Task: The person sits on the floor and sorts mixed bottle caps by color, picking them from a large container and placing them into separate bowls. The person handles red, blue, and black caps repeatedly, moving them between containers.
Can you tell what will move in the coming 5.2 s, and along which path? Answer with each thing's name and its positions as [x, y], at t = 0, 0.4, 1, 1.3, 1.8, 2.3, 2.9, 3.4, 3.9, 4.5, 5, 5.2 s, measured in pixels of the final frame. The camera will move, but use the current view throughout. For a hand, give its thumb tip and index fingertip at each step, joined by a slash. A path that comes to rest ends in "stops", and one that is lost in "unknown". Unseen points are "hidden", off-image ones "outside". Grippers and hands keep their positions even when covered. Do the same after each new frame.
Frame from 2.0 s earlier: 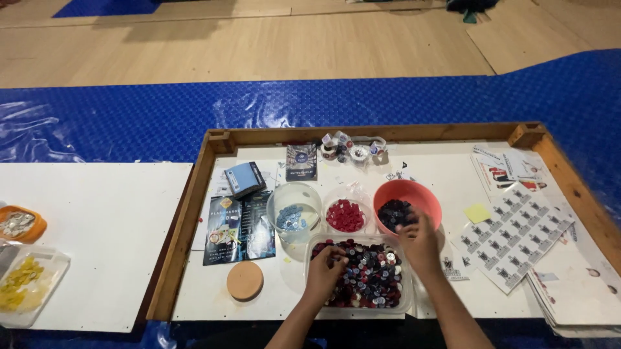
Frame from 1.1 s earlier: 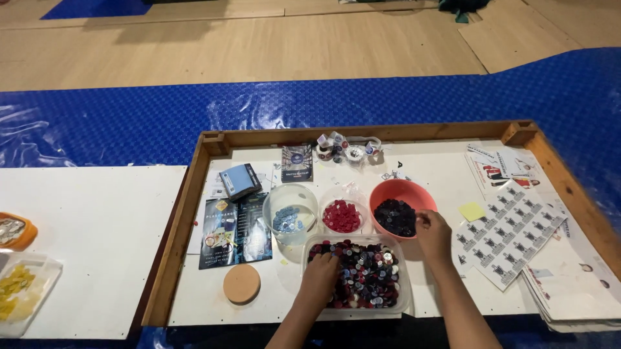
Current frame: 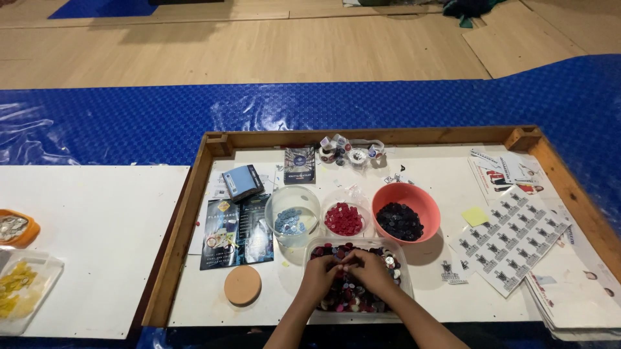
red button: [342, 263] [343, 261] [354, 243] hidden hidden hidden hidden hidden hidden hidden hidden hidden
red button: hidden hidden hidden hidden [341, 258] [354, 236] hidden hidden hidden hidden hidden hidden
red button: hidden hidden hidden hidden hidden hidden [339, 258] [354, 242] hidden hidden hidden hidden
red button: hidden hidden hidden hidden hidden hidden hidden hidden hidden hidden [336, 259] [352, 245]
left hand: [340, 266]/[343, 265] [341, 266]/[343, 264] [339, 272]/[341, 271] [340, 272]/[342, 272] [343, 264]/[343, 262] [341, 266]/[343, 266] [336, 257]/[338, 255] [339, 263]/[342, 260] [336, 259]/[334, 248] [345, 267]/[344, 260] [336, 260]/[335, 252] [341, 262]/[340, 255]
right hand: [344, 268]/[342, 264] [344, 263]/[343, 263] [354, 243]/[353, 242] [358, 236]/[356, 226] [345, 258]/[342, 258] [353, 240]/[350, 237] [341, 265]/[341, 261] [353, 244]/[352, 241] [345, 256]/[342, 251] [354, 234]/[352, 224] [340, 262]/[338, 258] [351, 247]/[347, 243]

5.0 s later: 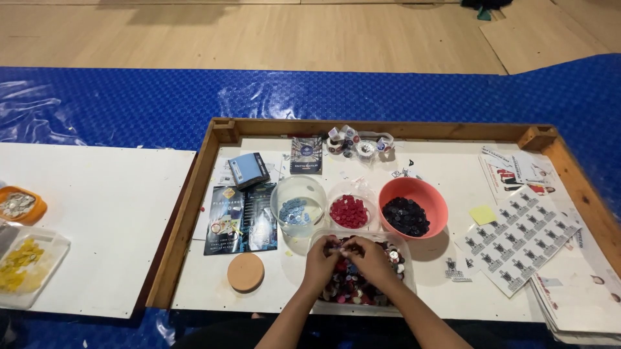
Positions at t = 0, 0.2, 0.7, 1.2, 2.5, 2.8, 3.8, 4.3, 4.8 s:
red button: [341, 249] [357, 236] hidden hidden hidden hidden hidden hidden hidden
left hand: [340, 250]/[340, 243] [345, 253]/[344, 245] [338, 269]/[348, 254] [331, 271]/[338, 266] [334, 286]/[345, 258] [328, 294]/[341, 259] [330, 288]/[342, 265] [343, 270]/[345, 266] [347, 267]/[346, 261]
right hand: [344, 253]/[342, 249] [355, 238]/[352, 234] [357, 259]/[352, 253] [361, 268]/[360, 262] [367, 265]/[366, 255] [362, 270]/[364, 263] [354, 273]/[353, 272] [411, 221]/[410, 211] [354, 268]/[353, 260]

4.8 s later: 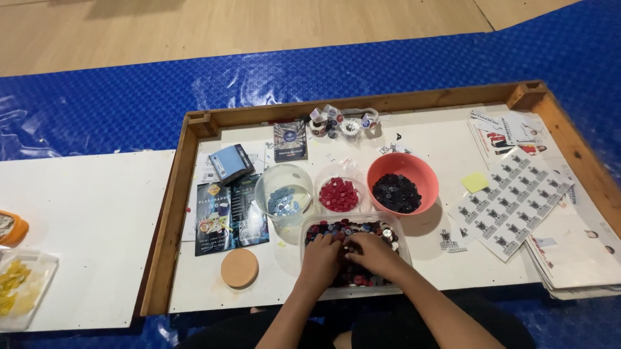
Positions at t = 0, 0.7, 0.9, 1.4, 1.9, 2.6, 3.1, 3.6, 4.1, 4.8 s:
black button: [346, 250] [403, 199] hidden hidden hidden hidden hidden hidden hidden hidden
black button: hidden hidden hidden hidden hidden hidden [366, 234] [403, 196] hidden hidden
left hand: [341, 253]/[339, 247] [350, 282]/[345, 253] [349, 275]/[347, 247] [327, 255]/[330, 244] [328, 273]/[334, 244] [331, 268]/[336, 253] [334, 268]/[339, 252] [339, 271]/[339, 252] [334, 265]/[339, 252] [325, 276]/[334, 249]
right hand: [347, 254]/[346, 246] [400, 205]/[398, 196] [365, 258]/[363, 252] [363, 248]/[361, 237] [353, 255]/[346, 242] [349, 268]/[347, 260] [365, 235]/[361, 235] [405, 199]/[403, 191] [355, 267]/[351, 260] [356, 245]/[356, 250]

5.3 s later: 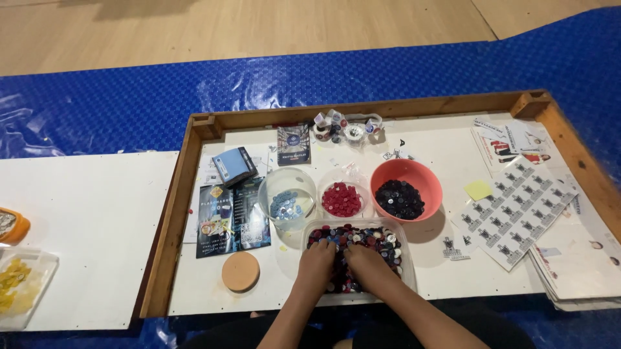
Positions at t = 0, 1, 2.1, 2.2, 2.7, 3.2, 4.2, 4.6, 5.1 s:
black button: hidden hidden hidden [351, 238] [410, 199] hidden hidden hidden hidden
left hand: [328, 261]/[331, 254] [325, 280]/[336, 255] [348, 251]/[350, 242] [350, 247]/[347, 236] [346, 256]/[345, 241] [335, 267]/[338, 245] [352, 256]/[352, 249] [351, 249]/[352, 242] [339, 217]/[343, 211]
right hand: [358, 265]/[351, 263] [350, 260]/[347, 259] [375, 226]/[377, 213] [354, 241]/[353, 231] [408, 204]/[409, 195] [352, 269]/[348, 257] [357, 250]/[354, 246] [358, 247]/[353, 241] [356, 256]/[353, 252]

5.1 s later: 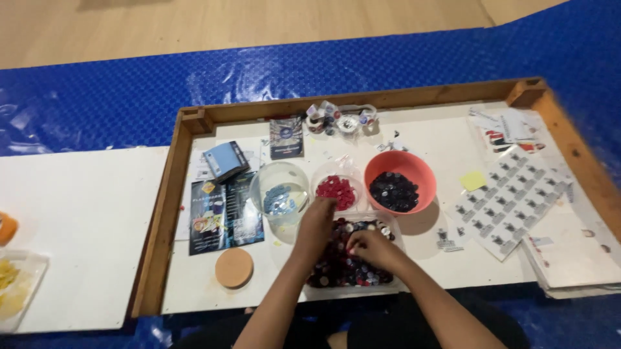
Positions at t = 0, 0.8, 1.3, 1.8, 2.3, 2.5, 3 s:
small bunch of red buttons: [351, 249] [356, 228] [354, 232] [355, 229] [356, 224] [362, 221] hidden
left hand: [333, 213]/[336, 207] [353, 230]/[354, 227] [348, 214]/[349, 210] [348, 218]/[350, 214] [350, 220]/[353, 211] [360, 227]/[360, 221] [334, 204]/[340, 196]
right hand: [351, 252]/[347, 248] [358, 235]/[359, 218] [353, 237]/[350, 230] [355, 235]/[352, 230] [358, 229]/[356, 221] [362, 226]/[361, 215] [356, 246]/[349, 238]

